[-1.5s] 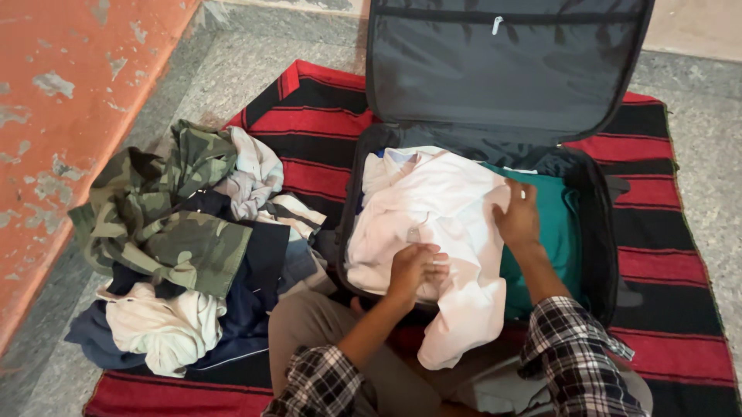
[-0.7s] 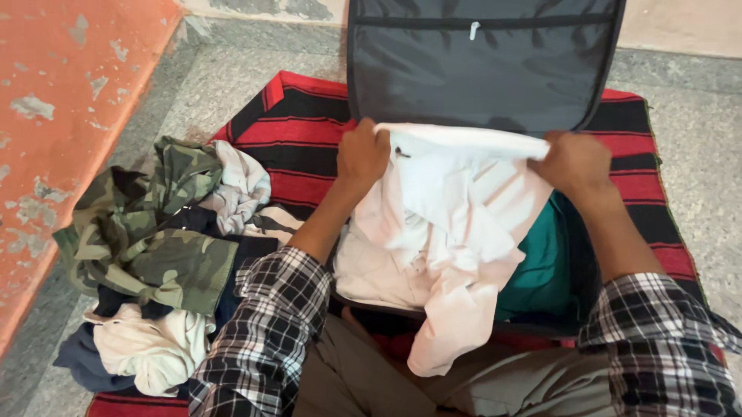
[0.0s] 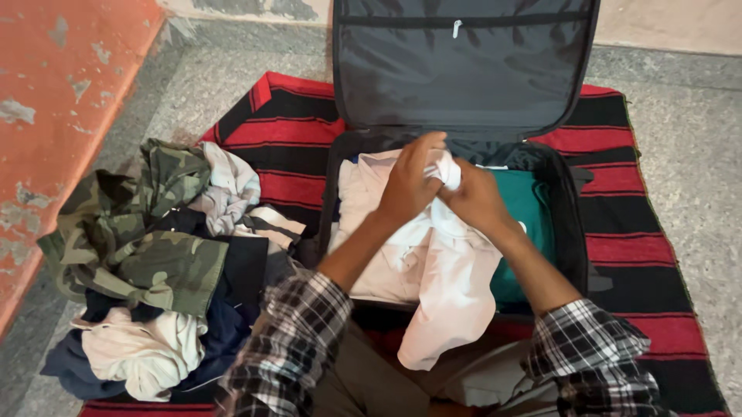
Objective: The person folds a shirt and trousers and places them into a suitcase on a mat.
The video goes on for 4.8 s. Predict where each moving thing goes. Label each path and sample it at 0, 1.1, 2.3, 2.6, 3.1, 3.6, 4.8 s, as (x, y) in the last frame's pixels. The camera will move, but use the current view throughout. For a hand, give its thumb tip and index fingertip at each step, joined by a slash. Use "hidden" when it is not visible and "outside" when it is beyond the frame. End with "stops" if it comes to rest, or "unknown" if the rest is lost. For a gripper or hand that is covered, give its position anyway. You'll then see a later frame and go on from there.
white zip-up hooded jacket: (446, 249) (491, 222) (521, 234) (485, 252) (449, 167) (444, 168) (435, 209)
left hand: (434, 173)/(436, 143) (384, 197)/(382, 186) (420, 258)/(401, 201) (442, 291)/(433, 283) (400, 134)/(374, 99) (411, 273)/(414, 269) (398, 302)/(397, 295)
right hand: (440, 190)/(447, 167) (621, 169)/(612, 163) (561, 257)/(569, 226) (529, 263)/(549, 252) (541, 113)/(546, 126) (442, 290)/(448, 269) (450, 312)/(469, 286)

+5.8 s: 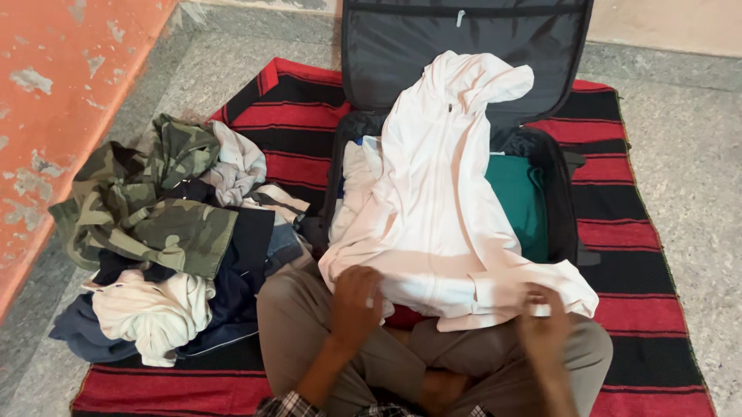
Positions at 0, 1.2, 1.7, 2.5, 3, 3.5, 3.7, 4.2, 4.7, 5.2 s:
white zip-up hooded jacket: (438, 203) (440, 200) (447, 193) (444, 185) (444, 201) (442, 206) (443, 205) (441, 212) stops
left hand: (379, 288)/(380, 274) (383, 212)/(385, 206) (406, 191)/(405, 179) (426, 201)/(431, 190) (459, 141)/(446, 147) (457, 148)/(450, 147) (455, 143)/(451, 142) (457, 149)/(454, 154) (453, 137)/(452, 137) (456, 176)/(439, 176)
right hand: (526, 295)/(530, 281) (477, 226)/(482, 209) (509, 174)/(514, 161) (454, 117)/(454, 109) (457, 151)/(458, 146) (452, 156)/(456, 151) (450, 161)/(456, 158) (463, 166)/(463, 158) (444, 195)/(447, 190) (454, 189)/(457, 186)

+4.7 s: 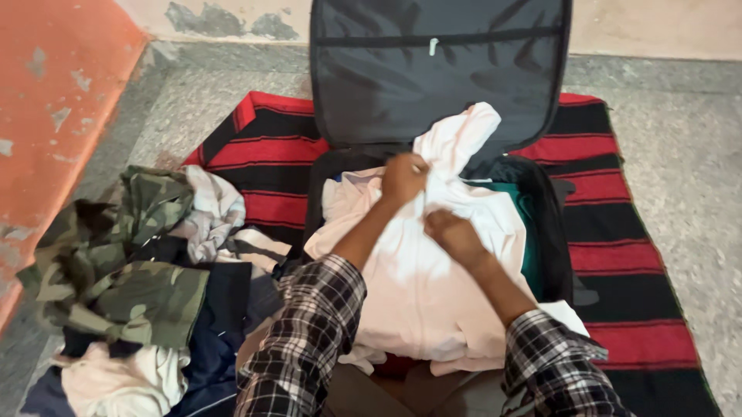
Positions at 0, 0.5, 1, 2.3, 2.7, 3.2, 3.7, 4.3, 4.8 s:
white zip-up hooded jacket: (420, 255) (423, 254) (421, 241) (415, 265) (410, 270) (408, 273) (405, 265) stops
left hand: (430, 169)/(429, 168) (436, 208)/(419, 207) (419, 172)/(404, 179) (417, 285)/(402, 300) (405, 269)/(392, 278) (404, 358)/(401, 349) (401, 349)/(406, 347) (396, 339)/(401, 339) (407, 343)/(409, 340)
right hand: (424, 230)/(427, 224) (432, 227)/(436, 224) (416, 289)/(422, 285) (432, 341)/(427, 333) (425, 371)/(426, 363) (411, 381)/(417, 372) (422, 345)/(413, 346) (426, 341)/(448, 335) (421, 351)/(421, 340)

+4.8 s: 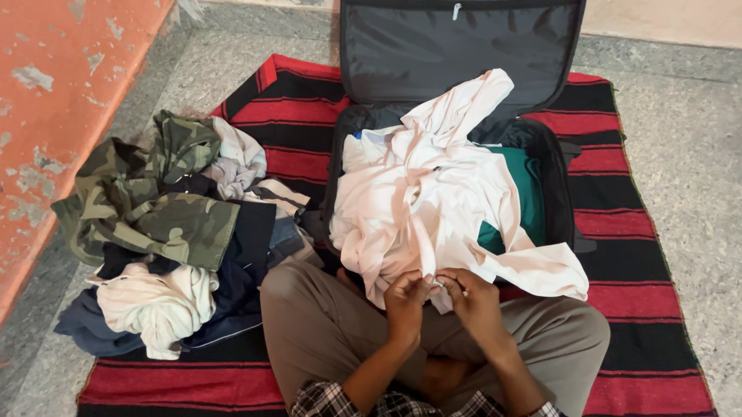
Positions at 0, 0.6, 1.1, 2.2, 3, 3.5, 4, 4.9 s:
left hand: (428, 276)/(430, 275) (439, 265)/(435, 270) (439, 270)/(435, 276) (443, 280)/(440, 285) (416, 298)/(421, 311) (408, 303)/(392, 310) (407, 206)/(403, 201) (423, 208)/(409, 207)
right hand: (443, 279)/(443, 270) (440, 284)/(444, 274) (442, 294)/(446, 287) (450, 260)/(453, 261) (482, 270)/(487, 264) (474, 296)/(477, 302) (451, 202)/(448, 205) (412, 302)/(402, 267)

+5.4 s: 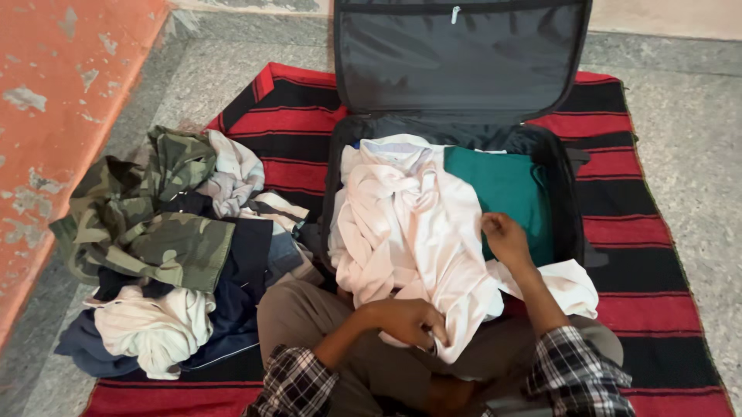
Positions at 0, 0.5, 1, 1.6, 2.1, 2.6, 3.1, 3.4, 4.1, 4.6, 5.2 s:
white zip-up hooded jacket: (423, 249) (430, 237) (433, 280) (445, 322) (490, 288) (462, 195) (450, 176) (444, 180) (442, 223) (440, 221) (412, 213)
left hand: (429, 344)/(443, 341) (387, 258)/(383, 228) (433, 336)/(443, 296) (339, 365)/(351, 324) (345, 224)/(354, 210) (348, 54)/(333, 62) (393, 80)/(382, 66) (403, 229)/(372, 223) (349, 240)/(334, 223) (373, 276)/(355, 253) (403, 291)/(409, 278)
right hand: (482, 219)/(482, 214) (501, 202)/(509, 185) (463, 256)/(462, 236) (564, 329)/(546, 310) (623, 281)/(624, 268) (626, 107)/(647, 127) (537, 133)/(569, 85) (526, 224)/(538, 239) (525, 294)/(525, 282) (521, 255)/(537, 236) (419, 358)/(410, 324)

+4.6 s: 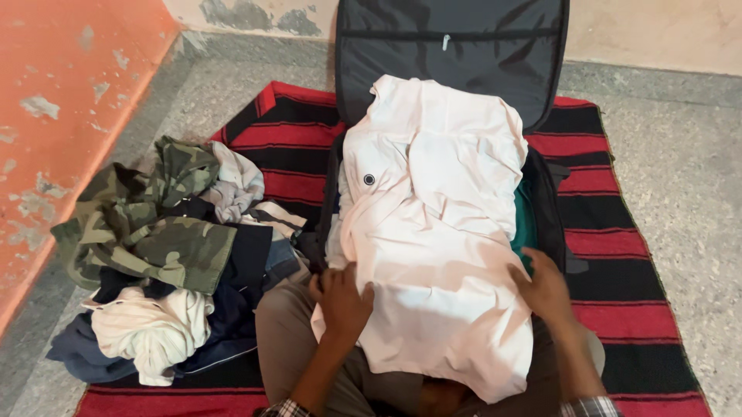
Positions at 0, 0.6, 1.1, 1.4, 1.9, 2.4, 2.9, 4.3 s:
white zip-up hooded jacket: (435, 232) (408, 223) (471, 334) (480, 353) (320, 279) (107, 203) (165, 213) (165, 213)
folded white collared shirt: (336, 237) (336, 237) (336, 237) (336, 237) (336, 237) (336, 237) (336, 237) (422, 218)
left hand: (370, 286)/(353, 263) (399, 300)/(405, 288) (464, 406)/(472, 358) (428, 339)/(405, 297) (271, 252)/(226, 237) (186, 236)/(123, 231) (369, 247)/(364, 226) (415, 277)/(420, 268)
right hand: (512, 268)/(527, 250) (414, 366)/(405, 332) (446, 310)/(457, 286) (447, 312)/(453, 291) (485, 309)/(492, 281) (495, 303)/(499, 283) (471, 308)/(482, 288) (450, 228)/(446, 222)

